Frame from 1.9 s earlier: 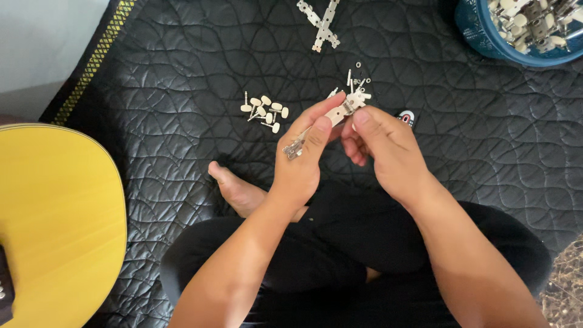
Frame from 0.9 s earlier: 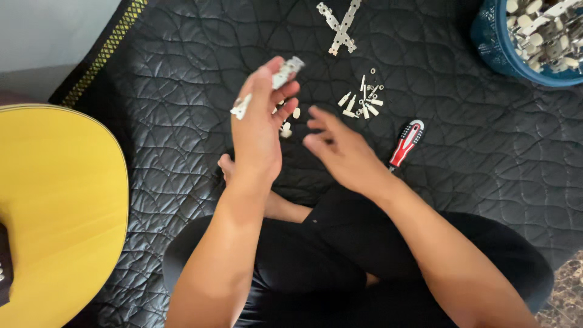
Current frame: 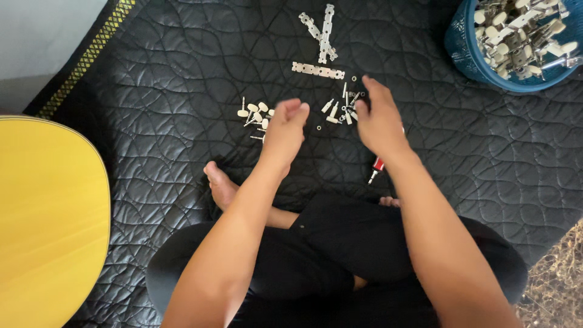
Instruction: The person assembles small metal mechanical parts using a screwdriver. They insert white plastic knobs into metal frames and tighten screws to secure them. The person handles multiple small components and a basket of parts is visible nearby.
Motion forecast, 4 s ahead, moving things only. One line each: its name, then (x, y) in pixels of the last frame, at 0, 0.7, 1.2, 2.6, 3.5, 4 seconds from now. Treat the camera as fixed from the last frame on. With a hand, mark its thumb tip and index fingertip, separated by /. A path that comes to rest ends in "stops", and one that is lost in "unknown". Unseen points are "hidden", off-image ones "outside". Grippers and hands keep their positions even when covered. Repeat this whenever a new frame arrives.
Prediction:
guitar tuner assembly with three white knobs: hidden hidden hidden (521, 25) (433, 116) (411, 118)
left hand: (306, 104)/(298, 103) (323, 121)/(324, 113) (273, 115)/(275, 118) (296, 128)/(286, 114) (372, 150)/(383, 118) (359, 136)/(362, 111)
right hand: (360, 102)/(365, 76) (334, 107)/(335, 89) (336, 111)/(340, 107) (554, 8)/(553, 6) (494, 106)/(498, 97) (466, 113)/(460, 101)

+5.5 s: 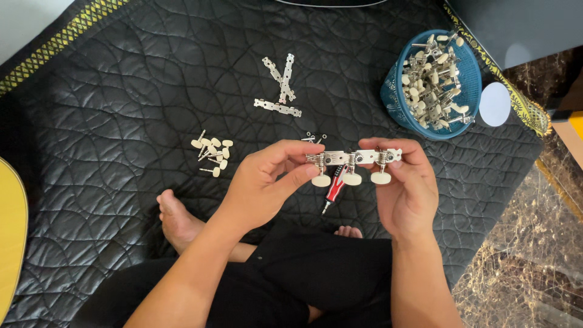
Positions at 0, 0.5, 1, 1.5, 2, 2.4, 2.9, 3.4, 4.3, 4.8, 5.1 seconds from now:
guitar tuner assembly with three white knobs: (353, 159) (355, 156) (328, 167) (317, 169) (237, 109) (232, 109) (230, 111) (234, 111) (236, 109) (238, 110) (231, 113)
American flag pattern screwdriver: (336, 185) (336, 185) (336, 185) (336, 185) (336, 185) (336, 185) (336, 185) (336, 185) (336, 185) (337, 181) (342, 160)
left hand: (316, 171)/(319, 149) (320, 172)/(321, 151) (329, 179)/(328, 163) (320, 179)/(319, 174) (247, 114)/(258, 110) (241, 111)/(253, 106) (239, 111)/(249, 110) (246, 111)/(255, 113) (243, 110)/(254, 117) (246, 115)/(256, 119) (245, 121)/(247, 125)
right hand: (394, 163)/(384, 148) (389, 160)/(379, 137) (334, 169)/(332, 143) (326, 169)/(324, 144) (367, 151)/(367, 130) (361, 157)/(355, 137) (319, 153)/(314, 142) (315, 151)/(315, 145) (328, 142)/(332, 140) (333, 166)/(347, 157) (346, 151)/(363, 142)

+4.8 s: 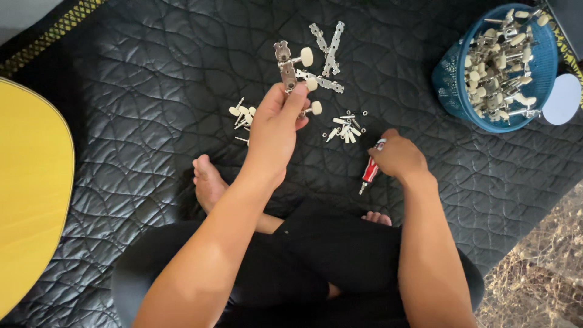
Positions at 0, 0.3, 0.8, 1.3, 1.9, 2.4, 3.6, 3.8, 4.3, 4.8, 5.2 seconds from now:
guitar tuner assembly with three white knobs: (291, 80) (282, 82) (297, 94) (304, 96) (292, 94) (291, 94) (290, 92) (300, 95) (312, 107) (331, 114) (331, 117)
American flag pattern screwdriver: (373, 166) (388, 143) (433, 113) (448, 114) (456, 112) (388, 156) (383, 151) (384, 151) (386, 116) (391, 130) (385, 135)
left hand: (300, 85)/(307, 91) (295, 93)/(297, 97) (299, 85)/(303, 113) (304, 87)/(316, 92) (296, 85)/(307, 88) (293, 83)/(303, 88) (294, 86)/(304, 84) (309, 93)/(312, 84) (310, 100)/(324, 102) (325, 117)/(331, 123) (324, 116)/(332, 122)
right hand: (371, 150)/(386, 143) (395, 135)/(413, 128) (443, 129)/(467, 128) (462, 131)/(479, 128) (462, 129)/(487, 126) (393, 146)/(397, 142) (379, 138)/(394, 138) (381, 139)/(404, 128) (391, 120)/(423, 107) (388, 148)/(400, 136) (381, 152)/(390, 142)

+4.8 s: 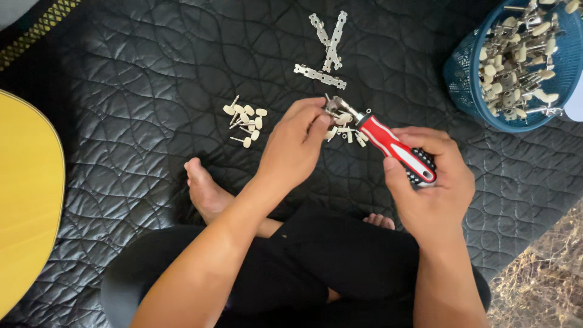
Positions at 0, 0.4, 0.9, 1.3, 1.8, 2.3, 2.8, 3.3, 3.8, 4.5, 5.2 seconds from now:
guitar tuner assembly with three white knobs: (330, 115) (330, 118) (328, 118) (324, 119) (319, 119) (321, 122) (323, 123) (320, 123) (319, 118) (317, 136) (311, 135)
American flag pattern screwdriver: (389, 146) (383, 152) (384, 150) (369, 153) (361, 155) (361, 154) (372, 149) (359, 157) (361, 152) (359, 162) (354, 163)
left hand: (323, 118)/(330, 124) (321, 117)/(330, 123) (321, 118)/(329, 121) (318, 123)/(321, 120) (319, 124)/(314, 124) (319, 129)/(314, 132) (322, 129)/(316, 132) (319, 130)/(313, 133) (321, 126)/(314, 127) (322, 145)/(308, 143) (316, 143)/(302, 146)
right hand: (390, 154)/(403, 142) (382, 159)/(392, 148) (383, 158)/(393, 150) (363, 166)/(368, 145) (358, 161)/(358, 143) (361, 159)/(352, 146) (375, 149)/(365, 143) (357, 160)/(353, 144) (373, 152)/(361, 137) (357, 169)/(349, 153) (355, 174)/(346, 150)

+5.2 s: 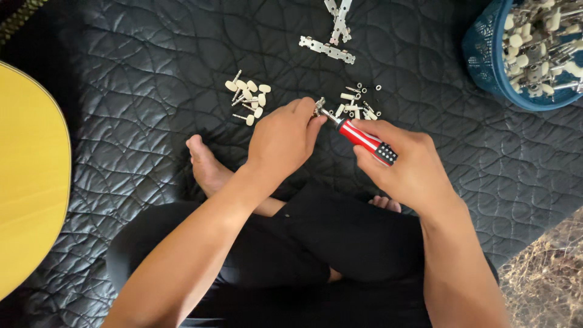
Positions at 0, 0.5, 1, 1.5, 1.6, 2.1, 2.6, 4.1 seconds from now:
guitar tuner assembly with three white knobs: (317, 109) (313, 113) (320, 110) (322, 108) (323, 107) (337, 121) stops
American flag pattern screwdriver: (362, 138) (355, 140) (367, 134) (367, 141) (372, 139) (401, 112) stops
left hand: (322, 118)/(307, 121) (316, 122)/(303, 125) (326, 120)/(309, 120) (330, 116)/(316, 117) (332, 115)/(318, 116) (348, 127)/(328, 132) (353, 134)/(334, 135) (350, 131)/(333, 135)
right hand: (361, 149)/(353, 125) (363, 139)/(347, 127) (382, 138)/(353, 131) (368, 155)/(368, 125) (374, 152)/(379, 125) (410, 124)/(471, 88) (443, 126)/(460, 98) (440, 118)/(460, 92)

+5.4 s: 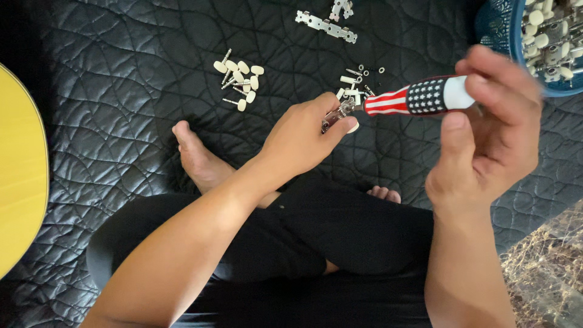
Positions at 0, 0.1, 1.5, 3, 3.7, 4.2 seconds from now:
right hand: (459, 117)/(474, 85) (446, 111)/(473, 87) (450, 109)/(479, 85) (448, 105)/(485, 86) (447, 104)/(482, 85) (446, 108)/(488, 81)

